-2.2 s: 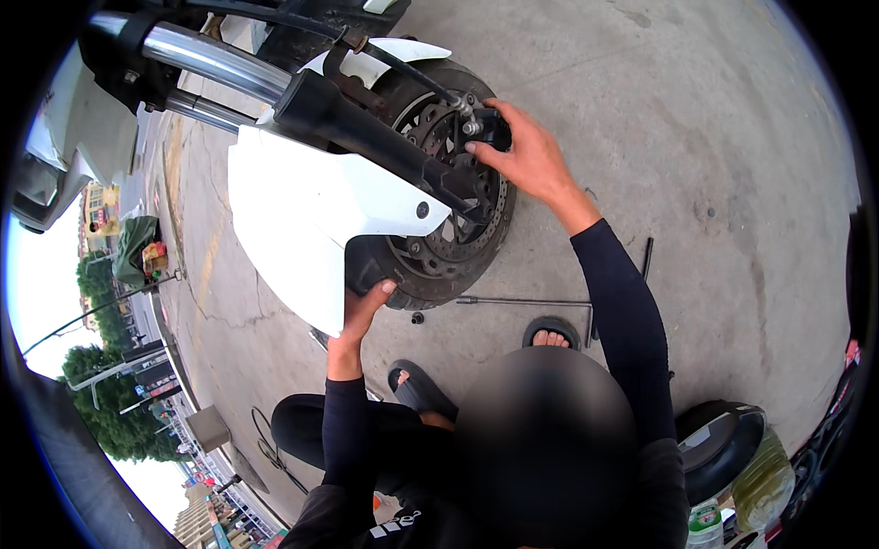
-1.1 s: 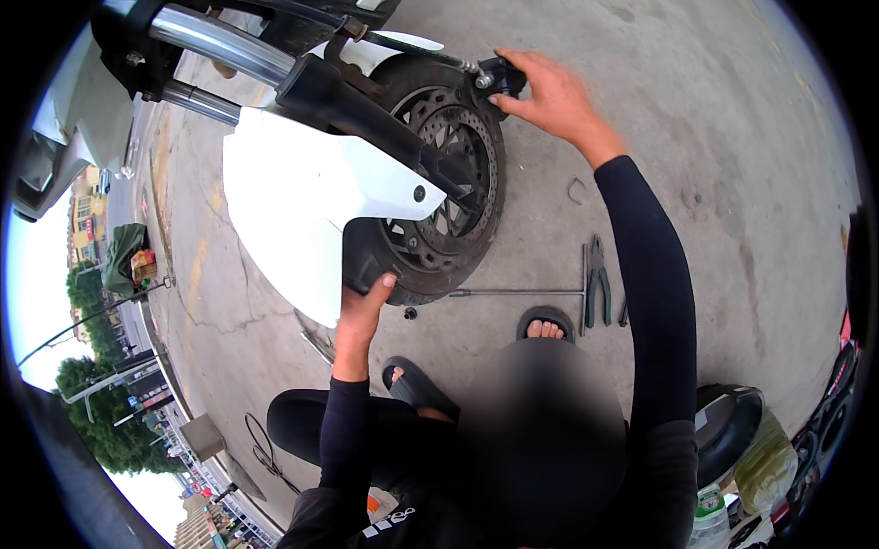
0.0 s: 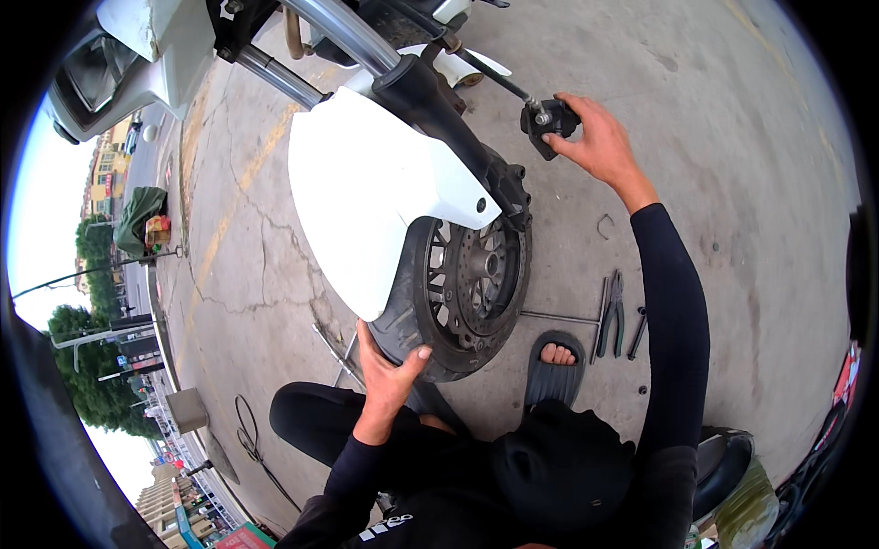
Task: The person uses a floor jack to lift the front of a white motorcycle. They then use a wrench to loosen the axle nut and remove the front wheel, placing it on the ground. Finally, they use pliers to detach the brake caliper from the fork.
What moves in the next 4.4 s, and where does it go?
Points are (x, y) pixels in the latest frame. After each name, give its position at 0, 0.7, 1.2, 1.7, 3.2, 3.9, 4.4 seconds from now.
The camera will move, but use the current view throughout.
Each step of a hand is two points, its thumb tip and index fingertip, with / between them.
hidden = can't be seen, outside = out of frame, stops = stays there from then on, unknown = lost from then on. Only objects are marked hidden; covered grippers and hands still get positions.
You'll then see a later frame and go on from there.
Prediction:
motorcycle wheel with tire and brake disc: (460, 268) (459, 274) (462, 271) (472, 282) (464, 303) (452, 356) (381, 382)
black brake caliper: (548, 124) (516, 115) (518, 134) (518, 134) (518, 134) hidden hidden
left hand: (429, 348)/(379, 301) (453, 350)/(380, 305) (446, 365)/(379, 321) (442, 367)/(398, 323) (402, 365)/(416, 314) (392, 387)/(429, 351) (338, 405)/(372, 366)
right hand: (553, 137)/(562, 96) (518, 125)/(539, 88) (529, 181)/(520, 187) (535, 181)/(528, 191) (498, 344)/(506, 304) (483, 361)/(494, 361) (406, 353)/(430, 358)

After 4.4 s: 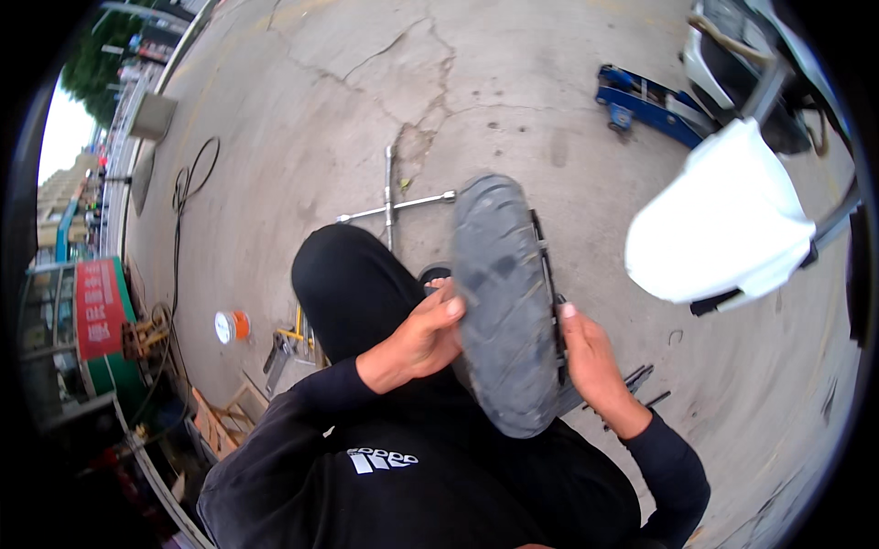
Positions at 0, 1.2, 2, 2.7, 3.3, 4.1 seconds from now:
motorcycle wheel with tire and brake disc: (505, 305) (553, 229) (558, 257) (559, 246) (549, 244) (329, 175)
silver cross lug wrench: (390, 207) (393, 205) (278, 330) (290, 331) (305, 332) (305, 332)
left hand: (460, 297)/(498, 275) (402, 227)/(392, 232) (300, 338)/(294, 343) (354, 268)/(341, 258) (504, 234)/(481, 215) (282, 200)/(286, 202)
right hand: (567, 309)/(553, 320) (553, 312)/(565, 269) (658, 302)/(637, 295) (621, 290)/(635, 292) (622, 273)/(624, 292) (486, 284)/(493, 276)

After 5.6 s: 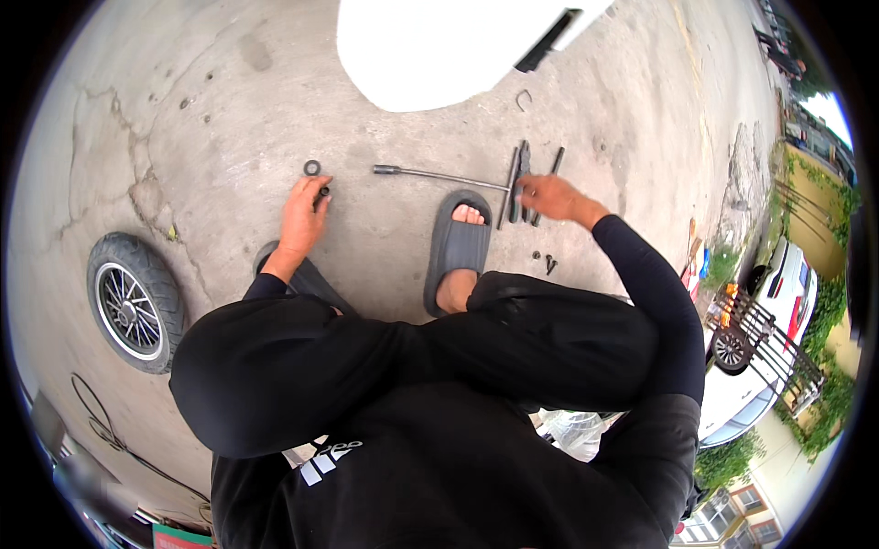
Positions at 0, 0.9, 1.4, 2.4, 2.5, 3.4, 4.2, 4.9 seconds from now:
motorcycle wheel with tire and brake disc: (135, 302) (135, 302) (121, 298) (101, 302) (103, 305) (90, 308) (165, 239) (147, 236)
small dark axle nut: hidden hidden hidden hidden hidden (540, 119) (544, 179) (551, 178)
left hand: (328, 197)/(329, 177) (250, 237)/(228, 217) (178, 281)/(137, 284) (62, 345)/(62, 351) (64, 347)/(65, 354) (65, 345)/(41, 346) (223, 273)/(184, 233) (320, 219)/(310, 189)
right hand: (521, 197)/(523, 185) (529, 195)/(528, 181) (454, 187)/(451, 172) (466, 188)/(456, 173) (469, 194)/(457, 178) (533, 127)/(533, 114) (552, 182)/(564, 162) (557, 195)/(556, 166)

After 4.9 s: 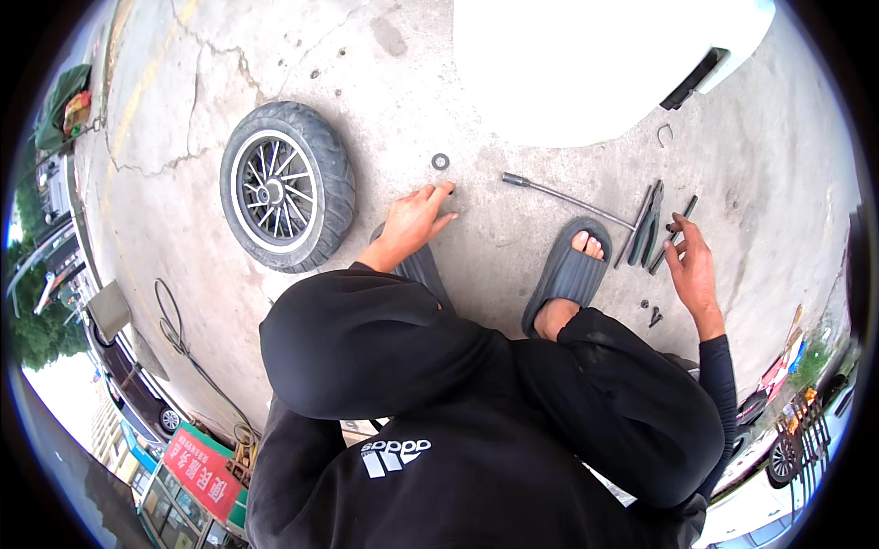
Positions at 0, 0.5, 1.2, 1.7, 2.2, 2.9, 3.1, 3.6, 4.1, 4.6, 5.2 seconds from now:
black brake caliper: hidden hidden hidden hidden hidden hidden hidden hidden hidden outside (667, 31)
small dark axle spacer: (449, 191) (437, 162) (443, 166) (440, 168) (447, 163) (427, 181) (439, 197) (447, 197) stops
left hand: (453, 212)/(450, 184) (444, 166)/(439, 154) (446, 174)/(444, 156) (445, 177)/(442, 156) (455, 171)/(455, 152) (439, 185)/(429, 173) (451, 199)/(442, 187) (449, 208)/(441, 183) (375, 159)/(377, 134) (454, 266)/(470, 216) (584, 319)/(618, 262)
right hand: (672, 247)/(677, 218) (596, 243)/(591, 221) (594, 246)/(597, 238) (593, 247)/(595, 237) (590, 249)/(596, 239) (590, 248)/(592, 234) (592, 245)/(597, 236) (586, 246)/(593, 235) (657, 168)/(659, 156) (654, 88)/(661, 74) (673, 36)/(682, 17)

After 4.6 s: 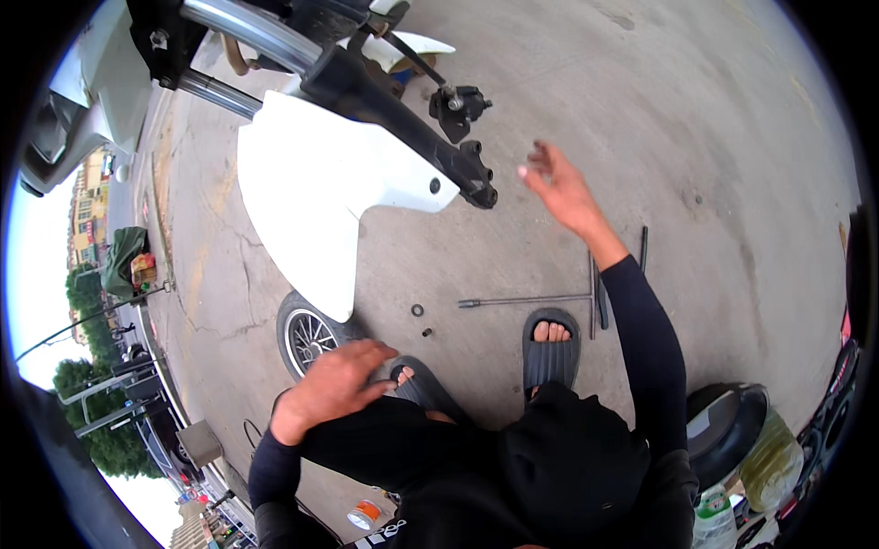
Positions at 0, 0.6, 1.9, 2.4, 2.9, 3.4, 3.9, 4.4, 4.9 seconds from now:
black brake caliper: (457, 108) (497, 115) (517, 228) (519, 221) (522, 216) (496, 215) (504, 220) (516, 217) (522, 211)
dark-handled pliers: (602, 299) (602, 299) (602, 299) (602, 299) (602, 299) (602, 299) (616, 267) (546, 86) (426, 13)
left hand: (388, 385)/(391, 352) (453, 404)/(455, 360) (448, 215)/(518, 195) (471, 206)/(517, 191) (481, 201)/(521, 190) (455, 200)/(491, 187) (466, 199)/(501, 188) (479, 199)/(515, 189) (490, 199)/(517, 190)
right hand: (518, 175)/(533, 147) (493, 121)/(497, 91) (518, 166)/(520, 183) (416, 36)/(440, 30) (390, 27)/(417, 27) (600, 172)/(616, 163) (612, 279)/(623, 272) (604, 145)/(593, 96) (566, 78)/(570, 3)

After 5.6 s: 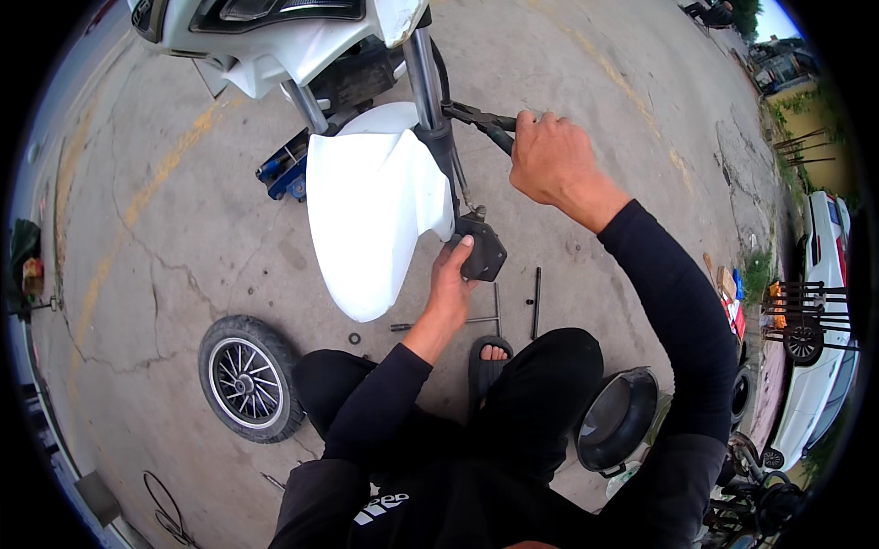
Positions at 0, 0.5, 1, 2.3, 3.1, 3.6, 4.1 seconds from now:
black brake caliper: (478, 250) (476, 253) (476, 248) (471, 255) (465, 255) (533, 288) (505, 291)
dark-handled pliers: (493, 125) (495, 118) (487, 121) (490, 105) (484, 107) (526, 123) (533, 312)
left hand: (468, 238)/(474, 235) (466, 242)/(470, 239) (463, 237)/(473, 232) (454, 247)/(465, 246) (454, 245)/(464, 241) (518, 285)/(525, 265) (475, 276)/(515, 273)
right hand: (525, 149)/(536, 137) (532, 137)/(538, 126) (525, 154)/(531, 134) (530, 111)/(525, 101) (523, 115)/(514, 100) (560, 152)/(547, 127) (533, 324)/(542, 314)

